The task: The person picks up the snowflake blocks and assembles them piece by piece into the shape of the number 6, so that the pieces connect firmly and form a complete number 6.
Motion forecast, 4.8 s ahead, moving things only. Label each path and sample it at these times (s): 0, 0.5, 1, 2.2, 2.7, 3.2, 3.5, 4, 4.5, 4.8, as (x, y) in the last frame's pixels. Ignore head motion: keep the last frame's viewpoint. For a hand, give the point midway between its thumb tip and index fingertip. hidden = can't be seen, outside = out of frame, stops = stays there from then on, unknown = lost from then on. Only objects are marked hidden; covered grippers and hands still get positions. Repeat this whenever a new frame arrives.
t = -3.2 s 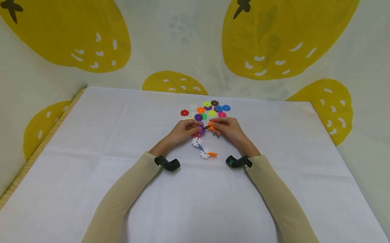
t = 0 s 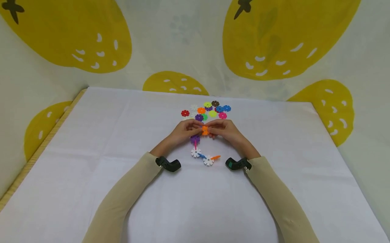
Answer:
pink snowflake block: (222, 115) (222, 115) (222, 115) (221, 119) (218, 124) (213, 128) (211, 129) stops
right hand: (211, 127) (219, 121) (227, 117) (228, 117) (223, 120) (219, 127) (217, 130) (215, 131) stops

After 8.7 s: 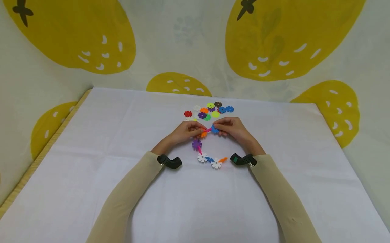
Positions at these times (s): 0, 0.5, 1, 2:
curved chain of linked snowflake blocks: (197, 144) (196, 145) (195, 145) (193, 155)
orange snowflake block: (204, 134) (203, 136) (203, 136) (196, 143)
pink snowflake block: (208, 130) (208, 132) (208, 131) (201, 137)
blue snowflake block: (215, 130) (213, 131) (213, 132) (206, 136)
right hand: (218, 125) (217, 126) (216, 126) (212, 130)

